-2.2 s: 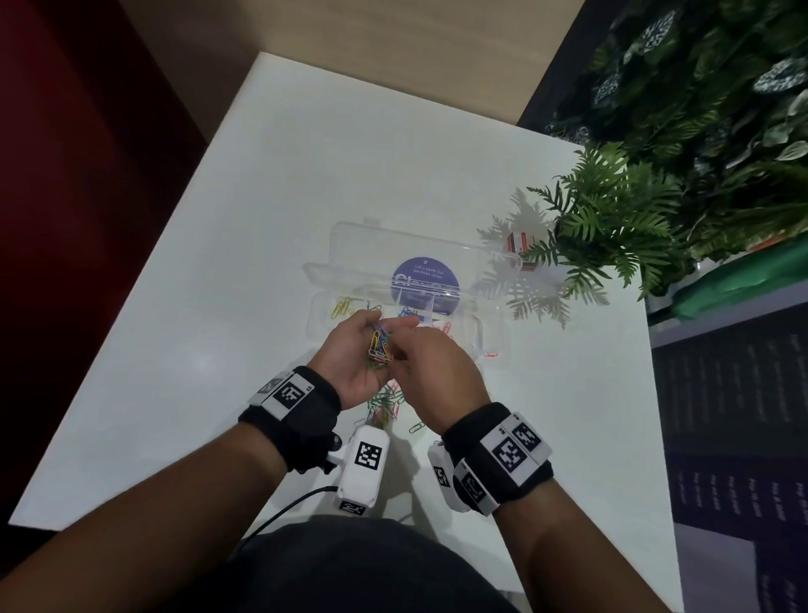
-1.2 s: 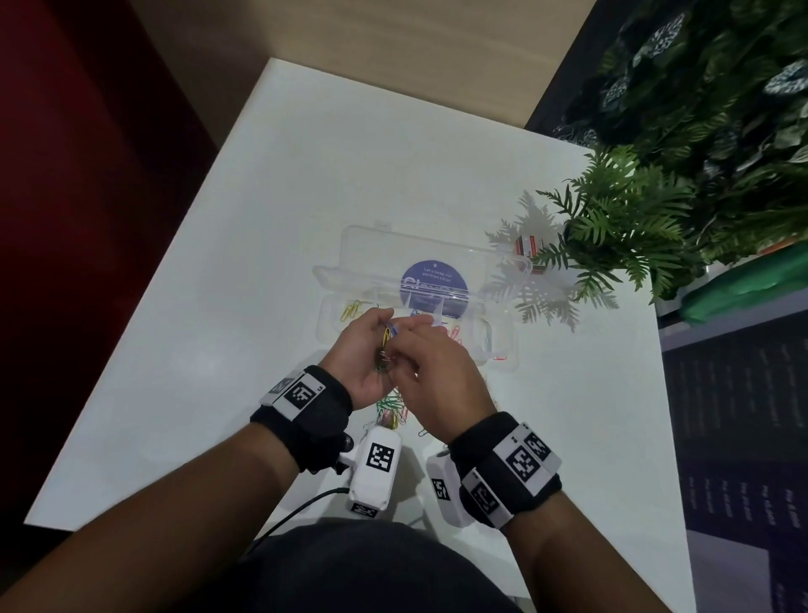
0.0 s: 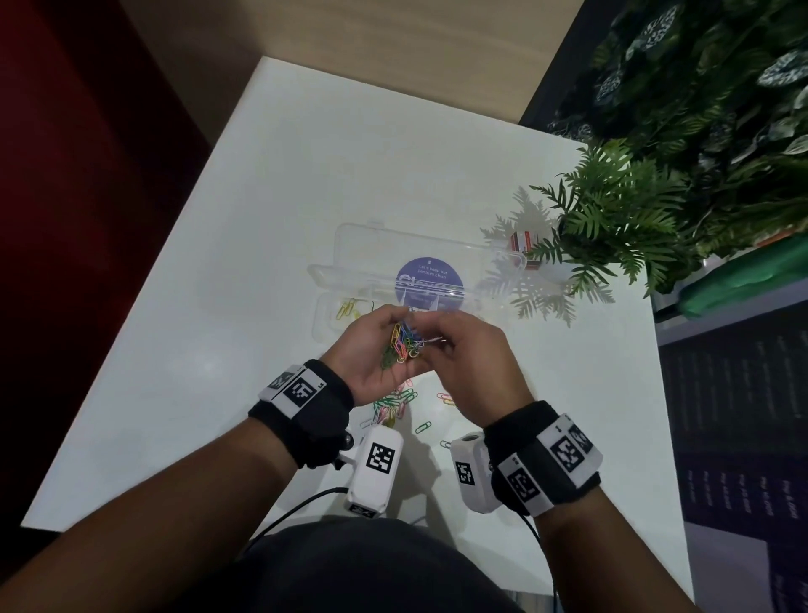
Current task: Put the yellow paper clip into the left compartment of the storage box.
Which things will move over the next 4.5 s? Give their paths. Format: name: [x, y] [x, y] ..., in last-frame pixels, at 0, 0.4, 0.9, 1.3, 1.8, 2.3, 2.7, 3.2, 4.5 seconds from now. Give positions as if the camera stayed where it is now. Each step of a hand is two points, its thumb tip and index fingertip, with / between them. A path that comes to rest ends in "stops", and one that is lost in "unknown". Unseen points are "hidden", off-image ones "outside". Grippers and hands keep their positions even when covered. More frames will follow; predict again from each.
bunch of colored paper clips: [403, 343] [399, 354] [411, 357] [412, 354] [407, 349] [403, 351] [400, 357] [400, 362] [408, 355]
left hand: [407, 313]/[446, 324] [405, 327]/[443, 343] [421, 329]/[447, 344] [415, 326]/[447, 339] [410, 320]/[441, 332] [410, 321]/[446, 328] [410, 329]/[439, 334] [412, 335]/[429, 346] [421, 329]/[453, 340]
right hand: [428, 346]/[405, 320] [419, 364]/[398, 341] [437, 349]/[424, 346] [494, 322]/[496, 323] [512, 321]/[509, 318] [428, 352]/[414, 344] [422, 353]/[403, 338] [424, 366]/[406, 348] [458, 352]/[457, 357]

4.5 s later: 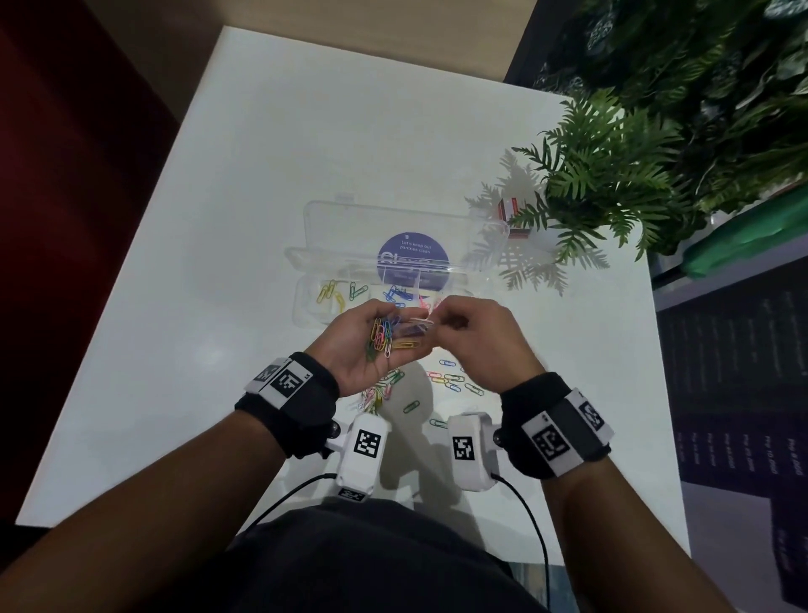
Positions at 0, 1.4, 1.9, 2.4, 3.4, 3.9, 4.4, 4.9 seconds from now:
bunch of colored paper clips: [384, 336] [374, 338] [360, 341] [342, 330] [321, 360] [293, 340] [284, 335] [315, 319]
yellow paper clip: hidden hidden [381, 349] [362, 349] [318, 348] [327, 284] [309, 287] hidden
left hand: [396, 308]/[430, 318] [385, 305]/[411, 316] [368, 311]/[404, 321] [342, 296]/[382, 301] [301, 285]/[369, 334] [273, 286]/[332, 315] [264, 289]/[320, 303] [302, 287]/[345, 282]
right hand: [434, 330]/[433, 335] [394, 327]/[376, 317] [411, 317]/[411, 320] [364, 331]/[354, 318] [334, 343]/[332, 343] [343, 283]/[342, 289] [331, 277]/[323, 270] [314, 331]/[323, 340]

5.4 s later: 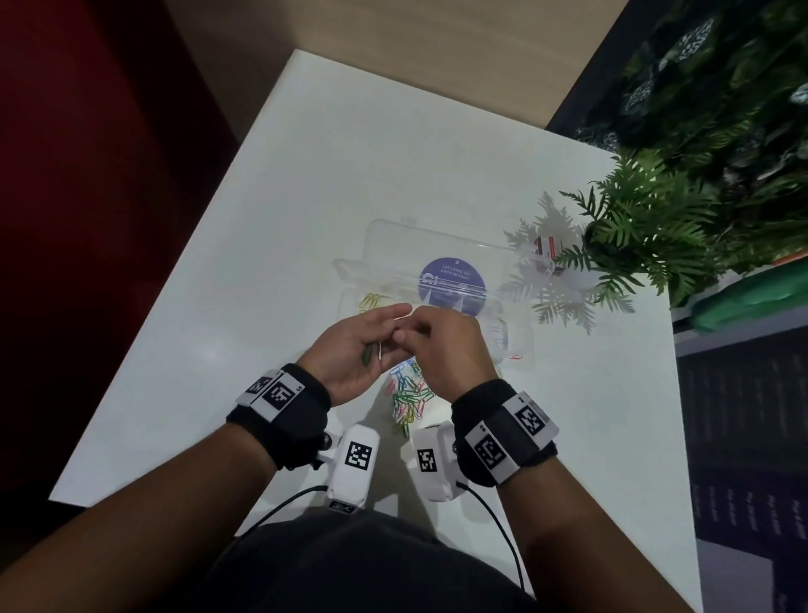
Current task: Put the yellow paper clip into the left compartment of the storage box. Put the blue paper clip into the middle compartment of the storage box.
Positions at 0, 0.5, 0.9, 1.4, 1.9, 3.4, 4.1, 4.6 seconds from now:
bunch of colored paper clips: [371, 353] [335, 339] [344, 336] [362, 350] [429, 363] [390, 357] [403, 365] [396, 363]
blue paper clip: hidden [341, 327] [349, 324] [394, 335] [447, 347] [447, 310] stops
left hand: [393, 326]/[413, 312] [331, 299]/[370, 308] [339, 297]/[384, 306] [355, 293]/[411, 317] [421, 308]/[471, 341] [390, 303]/[432, 332] [387, 297]/[445, 335] [366, 290]/[428, 320]
right hand: [403, 330]/[395, 328] [391, 288]/[398, 301] [365, 323]/[354, 318] [373, 337]/[359, 333] [462, 342]/[458, 345] [457, 311]/[452, 310] [415, 351]/[407, 351] [423, 362]/[400, 367]

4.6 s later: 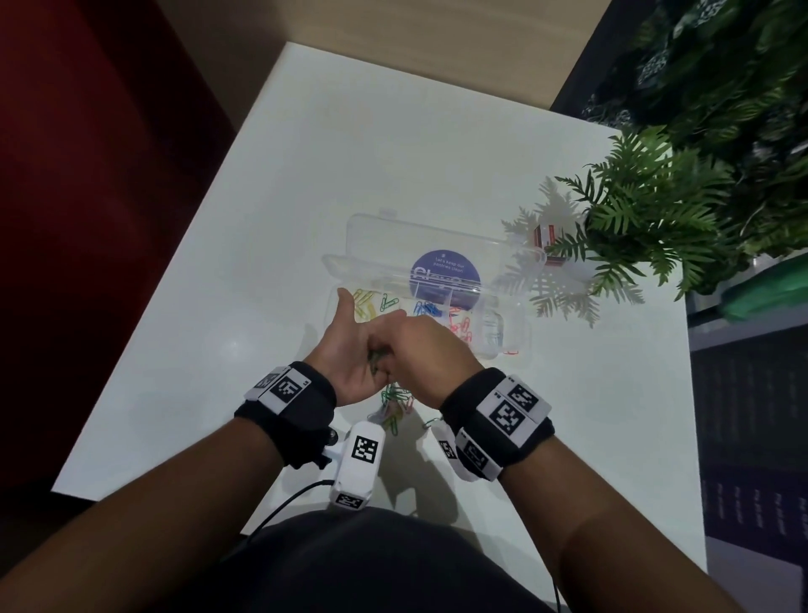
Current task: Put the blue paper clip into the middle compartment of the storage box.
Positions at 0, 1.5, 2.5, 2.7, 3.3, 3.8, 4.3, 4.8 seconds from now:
pile of colored paper clips: [396, 402] [396, 402] [396, 402] [405, 382] [416, 388] stops
left hand: [342, 288]/[410, 317] [381, 289]/[431, 318] [370, 375]/[383, 334] [377, 381]/[400, 352] [396, 380]/[422, 349] [400, 406]/[407, 351] [393, 425]/[402, 357] [405, 399]/[413, 357]
right hand: [397, 362]/[374, 366] [413, 363]/[406, 364] [521, 391]/[502, 362] [486, 409]/[467, 374] [456, 393]/[449, 363] [446, 376]/[441, 345] [425, 431]/[431, 362] [420, 398]/[406, 380]

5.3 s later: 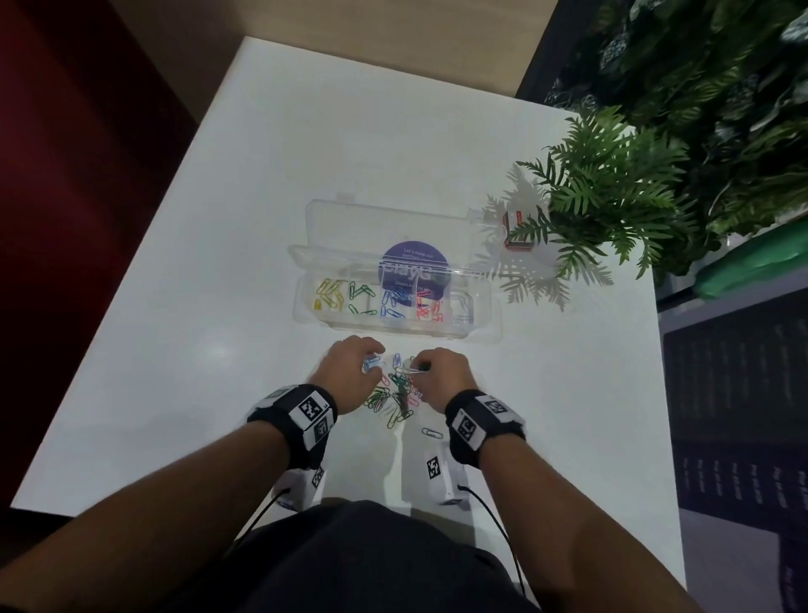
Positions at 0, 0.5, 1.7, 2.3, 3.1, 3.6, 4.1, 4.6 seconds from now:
pile of colored paper clips: [394, 382] [392, 356] [383, 383] [368, 374] [338, 361] [337, 349] [304, 354] [318, 332]
left hand: [377, 368]/[382, 351] [404, 330]/[423, 346] [400, 335]/[437, 366] [385, 330]/[398, 351] [365, 323]/[376, 340] [359, 319]/[378, 332] [326, 331]/[362, 339] [333, 307]/[373, 311]
right hand: [420, 377]/[410, 374] [396, 362]/[375, 350] [403, 330]/[405, 333] [387, 365]/[382, 365] [368, 350]/[358, 352] [375, 340]/[367, 338] [363, 283]/[370, 289] [364, 310]/[357, 307]

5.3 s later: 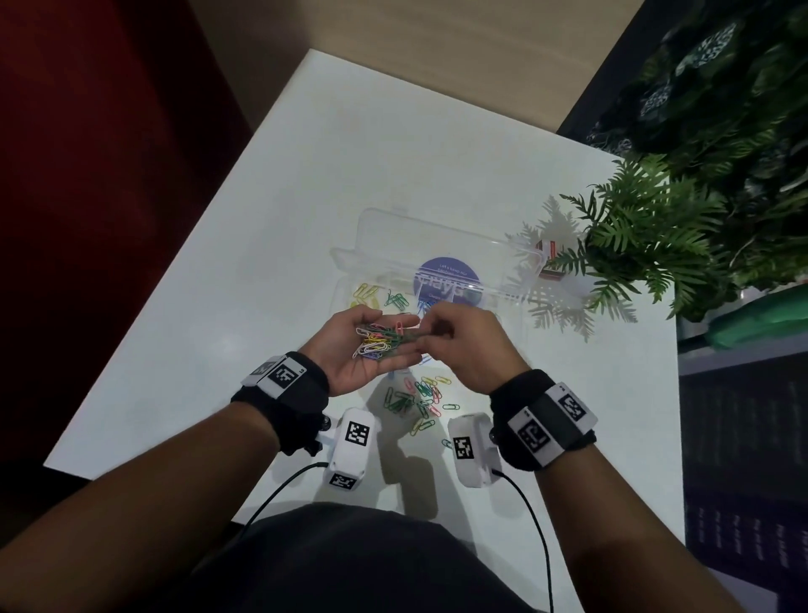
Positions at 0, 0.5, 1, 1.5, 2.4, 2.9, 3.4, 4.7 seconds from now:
pile of colored paper clips: [379, 341] [351, 339] [374, 342] [378, 349] [358, 342] [380, 349] [388, 358] [396, 352]
left hand: [384, 317]/[421, 324] [355, 316]/[390, 320] [382, 314]/[405, 324] [385, 323]/[424, 333] [363, 317]/[401, 323] [387, 322]/[420, 331] [380, 297]/[429, 339] [378, 284]/[442, 335]
right hand: [422, 340]/[424, 339] [404, 292]/[411, 297] [395, 344]/[379, 325] [420, 345]/[422, 348] [393, 308]/[392, 308] [417, 326]/[412, 329] [389, 330]/[390, 338] [407, 333]/[395, 331]

